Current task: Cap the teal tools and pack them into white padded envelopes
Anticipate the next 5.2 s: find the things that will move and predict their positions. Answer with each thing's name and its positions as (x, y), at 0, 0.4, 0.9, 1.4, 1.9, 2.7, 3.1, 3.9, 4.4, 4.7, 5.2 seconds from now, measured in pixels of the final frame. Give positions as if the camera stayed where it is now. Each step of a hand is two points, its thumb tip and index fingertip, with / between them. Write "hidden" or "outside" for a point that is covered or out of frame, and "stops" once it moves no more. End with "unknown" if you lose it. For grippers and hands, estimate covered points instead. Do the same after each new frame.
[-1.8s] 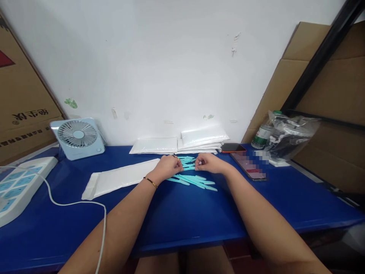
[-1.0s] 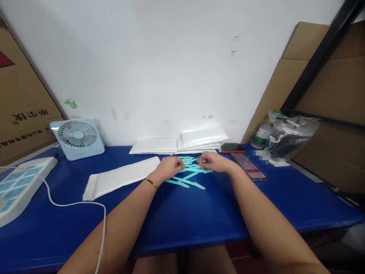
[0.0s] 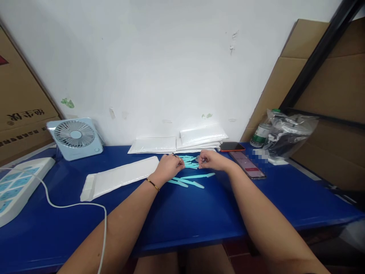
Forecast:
bunch of teal tools: (189, 164) (189, 164) (189, 164) (189, 164) (189, 164) (189, 164) (189, 164) (189, 164) (185, 163) (190, 172) (187, 182)
teal plastic tool: hidden hidden (174, 183) (174, 183) (166, 195) (179, 165) hidden hidden hidden hidden hidden
teal plastic tool: hidden hidden hidden hidden hidden hidden hidden (189, 161) (199, 143) (189, 153) (183, 162)
left hand: (184, 166)/(182, 169) (187, 167)/(185, 166) (181, 164)/(179, 160) (185, 173)/(181, 175) (172, 191)/(170, 183) (175, 171)/(176, 171) (175, 155)/(174, 158) (183, 161)/(182, 162) (187, 171)/(183, 157) (186, 178)/(188, 168) (187, 173)/(186, 175)
right hand: (200, 167)/(201, 165) (209, 179)/(208, 174) (201, 163)/(202, 160) (195, 176)/(196, 174) (200, 159)/(199, 158) (193, 167)/(194, 168) (201, 147)/(199, 145) (197, 165)/(197, 166) (211, 154)/(210, 156) (201, 156)/(201, 158) (206, 170)/(206, 167)

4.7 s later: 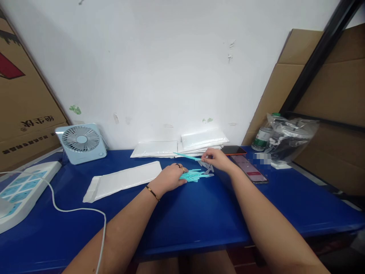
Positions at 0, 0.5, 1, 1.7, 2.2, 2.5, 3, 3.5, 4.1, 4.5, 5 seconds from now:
bunch of teal tools: (191, 176) (188, 186) stops
teal plastic tool: (189, 157) (184, 165) (184, 165) (184, 165) (184, 165) (184, 165) (184, 165) (184, 165) hidden hidden hidden
left hand: (187, 182)/(189, 172) (188, 176)/(187, 179) (181, 167)/(181, 171) (181, 165)/(181, 168) (180, 165)/(180, 168) (178, 169)/(178, 167) (187, 178)/(183, 179) (185, 173)/(181, 176) (185, 168)/(182, 172) (184, 167)/(181, 171) (184, 168)/(182, 169)
right hand: (202, 160)/(202, 161) (207, 173)/(207, 171) (204, 159)/(204, 157) (200, 156)/(202, 159) (198, 157)/(201, 162) (208, 168)/(209, 167) (206, 162)/(204, 159) (202, 164)/(203, 162) (202, 166)/(201, 163) (203, 165)/(202, 162) (199, 169)/(198, 165)

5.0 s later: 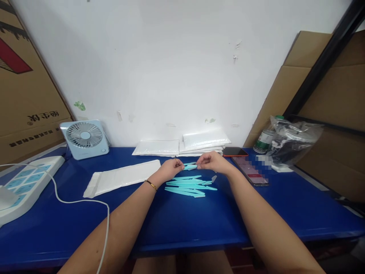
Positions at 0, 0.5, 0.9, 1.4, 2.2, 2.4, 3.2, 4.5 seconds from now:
left hand: (185, 168)/(183, 168) (182, 174)/(182, 175) (182, 172)/(181, 173) (186, 175)/(182, 174) (185, 164)/(182, 166) (184, 162)/(181, 165) (185, 172)/(183, 168) (183, 164)/(180, 169)
right hand: (200, 169)/(199, 165) (210, 178)/(207, 175) (199, 173)/(199, 172) (213, 161)/(212, 161) (204, 154)/(203, 153) (205, 155)/(204, 153) (204, 166)/(206, 165) (203, 164)/(203, 162)

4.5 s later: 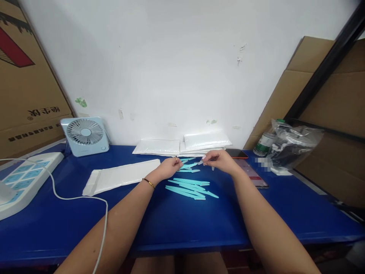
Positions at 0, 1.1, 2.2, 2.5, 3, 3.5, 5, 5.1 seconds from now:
left hand: (184, 164)/(181, 169) (186, 171)/(186, 174) (183, 164)/(181, 167) (189, 178)/(189, 175) (191, 173)/(188, 175) (187, 165)/(184, 167) stops
right hand: (204, 164)/(204, 163) (209, 166)/(211, 166) (202, 166)/(200, 161) (214, 164)/(210, 162) (212, 165)/(209, 161) (205, 157)/(207, 157) (205, 160)/(202, 160) (204, 162)/(201, 161)

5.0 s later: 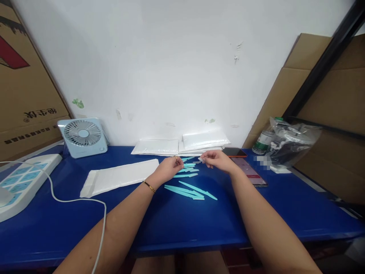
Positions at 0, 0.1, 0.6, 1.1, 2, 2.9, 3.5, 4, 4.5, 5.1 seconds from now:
teal plastic tool: hidden hidden hidden hidden (186, 191) (186, 191) (186, 191) (187, 192) (184, 164) (182, 162)
left hand: (185, 166)/(183, 168) (184, 166)/(182, 167) (185, 167)/(184, 168) (192, 188)/(192, 186) (179, 164)/(177, 165) (181, 169)/(179, 171) (180, 166)/(178, 167) (186, 195)/(186, 191) (185, 167)/(184, 169) (183, 164)/(181, 165)
right hand: (203, 160)/(201, 159) (202, 161)/(199, 161) (194, 166)/(190, 165) (206, 161)/(205, 159) (200, 160)/(199, 159) (203, 158)/(202, 158) (195, 163)/(193, 162) (198, 165)/(199, 164) (204, 155)/(206, 154) (201, 156)/(203, 155)

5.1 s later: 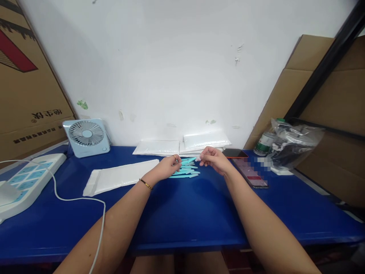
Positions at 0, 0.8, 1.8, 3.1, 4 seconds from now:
bunch of teal tools: (186, 168) (184, 168) (193, 174) (195, 157) (189, 171)
left hand: (183, 164)/(181, 165) (182, 177)/(179, 160) (186, 179)/(186, 171) (198, 163)/(196, 155) (184, 176)/(183, 173)
right hand: (201, 157)/(203, 156) (191, 180)/(188, 158) (204, 183)/(197, 170) (196, 145)/(190, 140) (190, 176)/(186, 164)

